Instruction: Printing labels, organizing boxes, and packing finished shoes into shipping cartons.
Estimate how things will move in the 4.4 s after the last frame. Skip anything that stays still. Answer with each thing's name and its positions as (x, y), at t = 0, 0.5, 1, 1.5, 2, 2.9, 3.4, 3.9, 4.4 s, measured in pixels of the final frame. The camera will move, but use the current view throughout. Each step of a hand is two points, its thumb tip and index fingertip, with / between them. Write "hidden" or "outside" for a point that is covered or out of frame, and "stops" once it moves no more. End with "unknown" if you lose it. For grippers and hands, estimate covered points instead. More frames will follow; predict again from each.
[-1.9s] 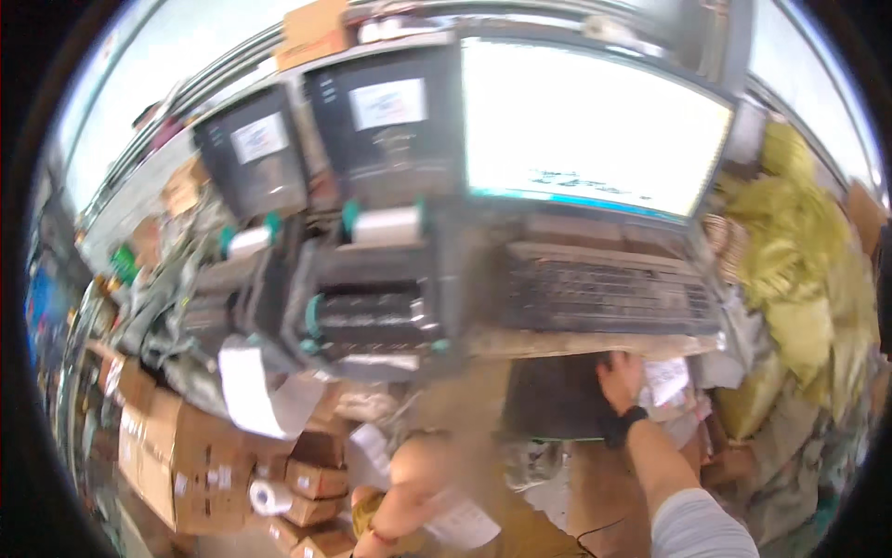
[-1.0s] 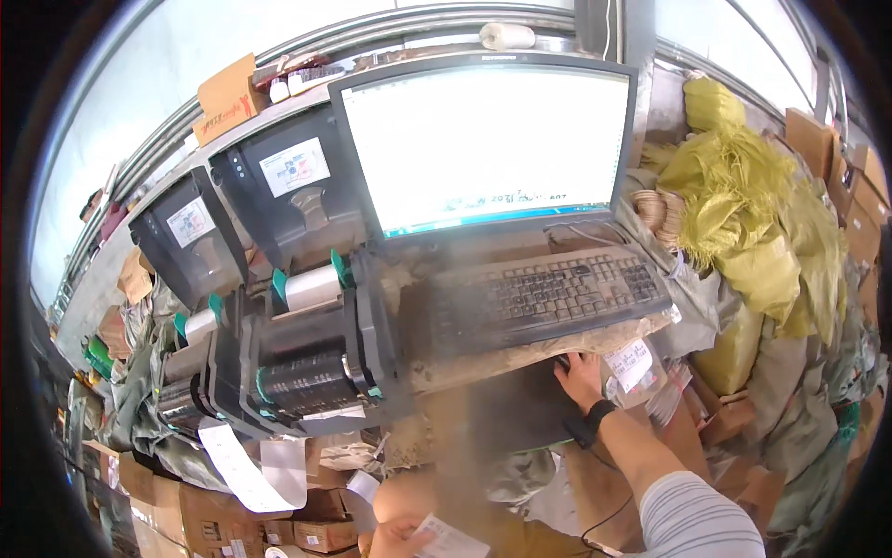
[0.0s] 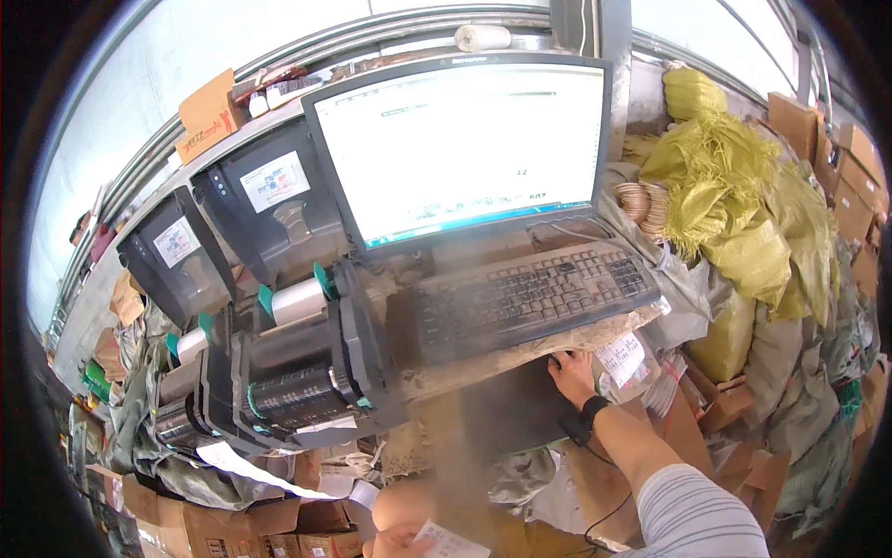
right hand: (553, 363)/(555, 348) (553, 363)/(555, 349) (545, 380)/(539, 365) (589, 286)/(591, 267) (649, 289)/(646, 273) (549, 361)/(554, 353) stops

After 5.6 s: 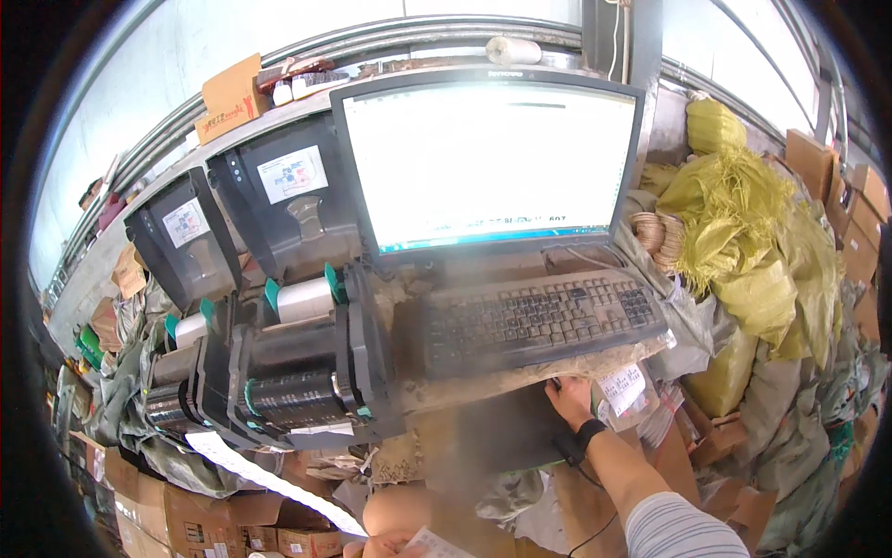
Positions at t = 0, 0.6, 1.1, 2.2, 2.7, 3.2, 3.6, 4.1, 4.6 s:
white printed label strip (size 40): (270, 480) (270, 480) (270, 480) (235, 488) (218, 464) (208, 466) (212, 468) (229, 476) (255, 500)
left hand: (423, 547)/(425, 537) (420, 548)/(421, 537) (420, 548)/(421, 536) (207, 444)/(214, 448) (202, 434)/(210, 434) (197, 438)/(206, 438) (198, 432)/(203, 433) (211, 448)/(218, 449) (234, 469)/(244, 474)
right hand: (549, 385)/(555, 380) (550, 385)/(557, 381) (549, 383)/(557, 373) (430, 530)/(422, 519) (428, 519)/(420, 507) (424, 520)/(417, 507) (424, 519)/(416, 508) (425, 520)/(416, 510) (401, 538)/(387, 525)

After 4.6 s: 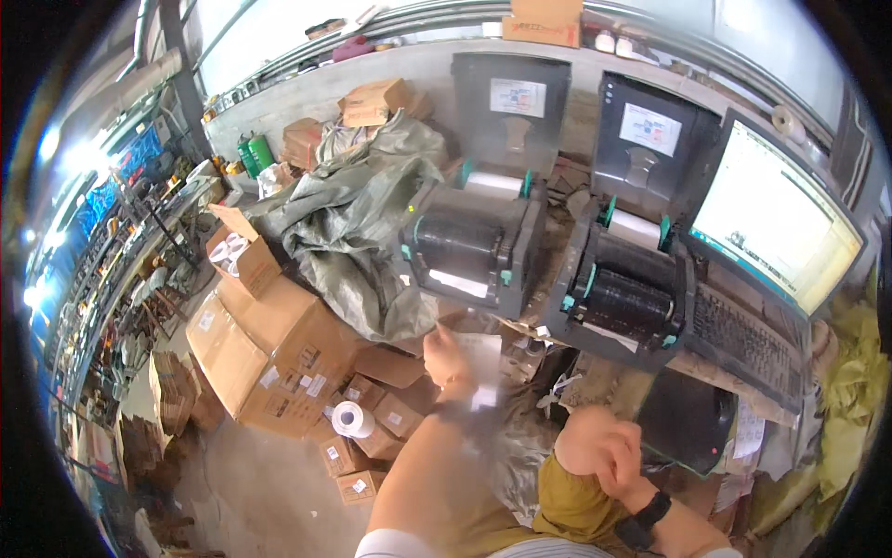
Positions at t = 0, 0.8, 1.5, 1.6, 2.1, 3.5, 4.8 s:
white printed label strip (size 40): (481, 367) (529, 389) (536, 393) (537, 393) (531, 407) (527, 391) (529, 388)
left hand: (439, 327)/(440, 335) (501, 384)/(497, 380) (513, 385)/(504, 367) (514, 386)/(504, 368) (506, 382)/(513, 382) (511, 390)/(510, 380) (514, 403)/(511, 388)
right hand: (595, 456)/(597, 440) (539, 387)/(535, 370) (542, 387)/(533, 373) (542, 384)/(533, 372) (538, 395)/(534, 381) stops

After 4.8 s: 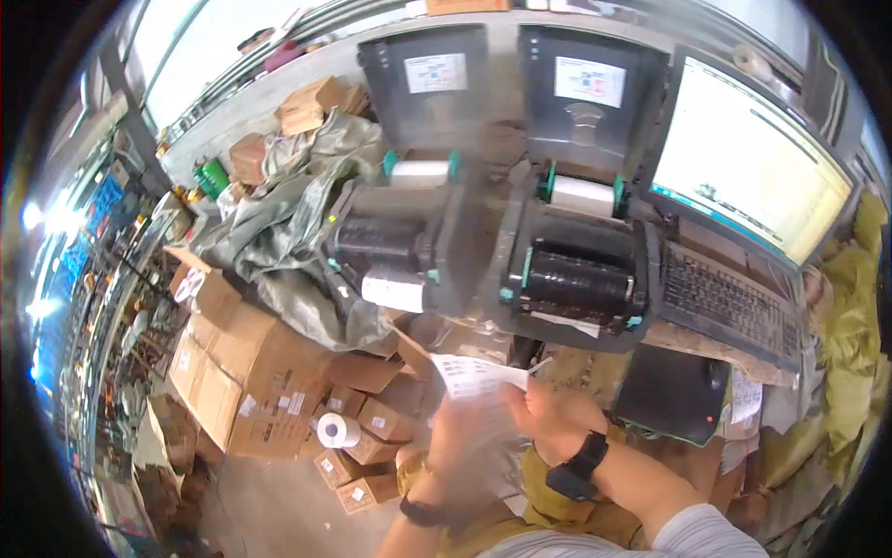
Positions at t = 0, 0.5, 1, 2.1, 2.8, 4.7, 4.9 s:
white printed label strip (size 40): (482, 391) (466, 416) (468, 411) (481, 391) stops
white printed label strip (size 43): (393, 293) (393, 293) (383, 321) (385, 328) (387, 332) stops
left hand: (474, 404)/(471, 388) (370, 314)/(354, 302) (356, 316)/(364, 325) (349, 320)/(354, 320) stops
right hand: (500, 391)/(495, 376) (488, 408)/(482, 390) (494, 401)/(484, 380) (505, 381)/(501, 367) stops

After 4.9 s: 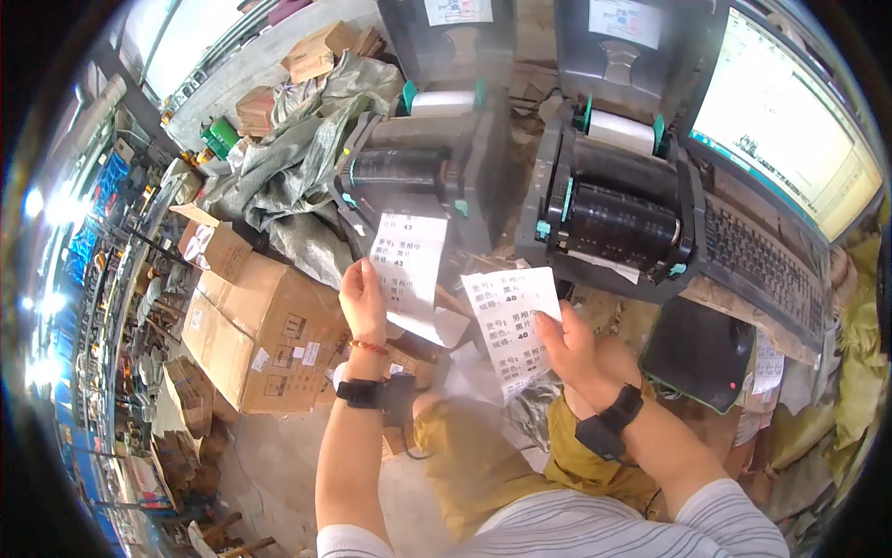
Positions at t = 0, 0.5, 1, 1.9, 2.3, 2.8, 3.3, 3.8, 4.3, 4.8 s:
white printed label strip (size 40): (514, 329) (528, 319) (535, 317) (536, 313) (517, 331) (515, 317) (509, 332) (518, 336) (526, 330) (538, 326)
white printed label strip (size 43): (410, 273) (411, 274) (412, 273) (412, 260) (413, 269) (416, 273) (417, 273) (426, 269) (436, 273) (440, 270)
left hand: (365, 262)/(371, 263) (369, 262)/(374, 265) (369, 258)/(373, 262) (370, 247)/(376, 248) (371, 247)/(373, 248) (377, 236)/(378, 237) (380, 238)/(383, 238) (389, 235)/(390, 235) (391, 227)/(395, 227) (387, 222)/(400, 234)
right hand: (540, 318)/(539, 307) (553, 313)/(550, 305) (560, 312)/(557, 302) (560, 310)/(558, 299) (545, 324)/(542, 307) (546, 324)/(546, 305) (535, 327)/(536, 314) (539, 328)/(538, 316) (545, 325)/(543, 311) (556, 325)/(556, 307)

